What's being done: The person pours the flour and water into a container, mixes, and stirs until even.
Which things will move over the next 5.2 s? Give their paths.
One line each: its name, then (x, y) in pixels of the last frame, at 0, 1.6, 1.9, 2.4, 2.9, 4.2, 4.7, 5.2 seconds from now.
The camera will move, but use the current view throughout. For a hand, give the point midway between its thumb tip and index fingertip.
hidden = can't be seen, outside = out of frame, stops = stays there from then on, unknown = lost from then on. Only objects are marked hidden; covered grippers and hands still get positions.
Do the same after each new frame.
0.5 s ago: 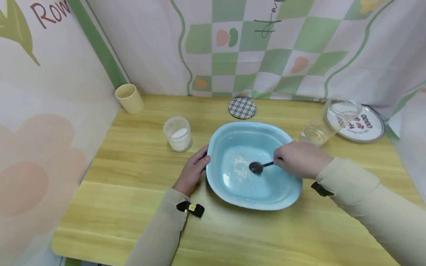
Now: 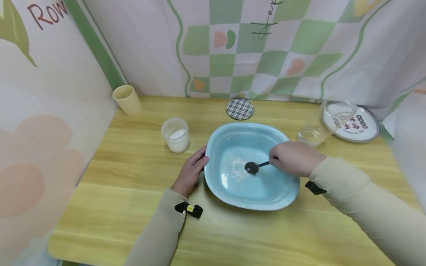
dark spoon: (258, 166) (243, 159) (247, 156) (242, 157) (246, 160) (254, 162) (253, 162) (253, 154)
right hand: (280, 165) (267, 158) (267, 154) (265, 153) (267, 152) (274, 154) (270, 154) (271, 151)

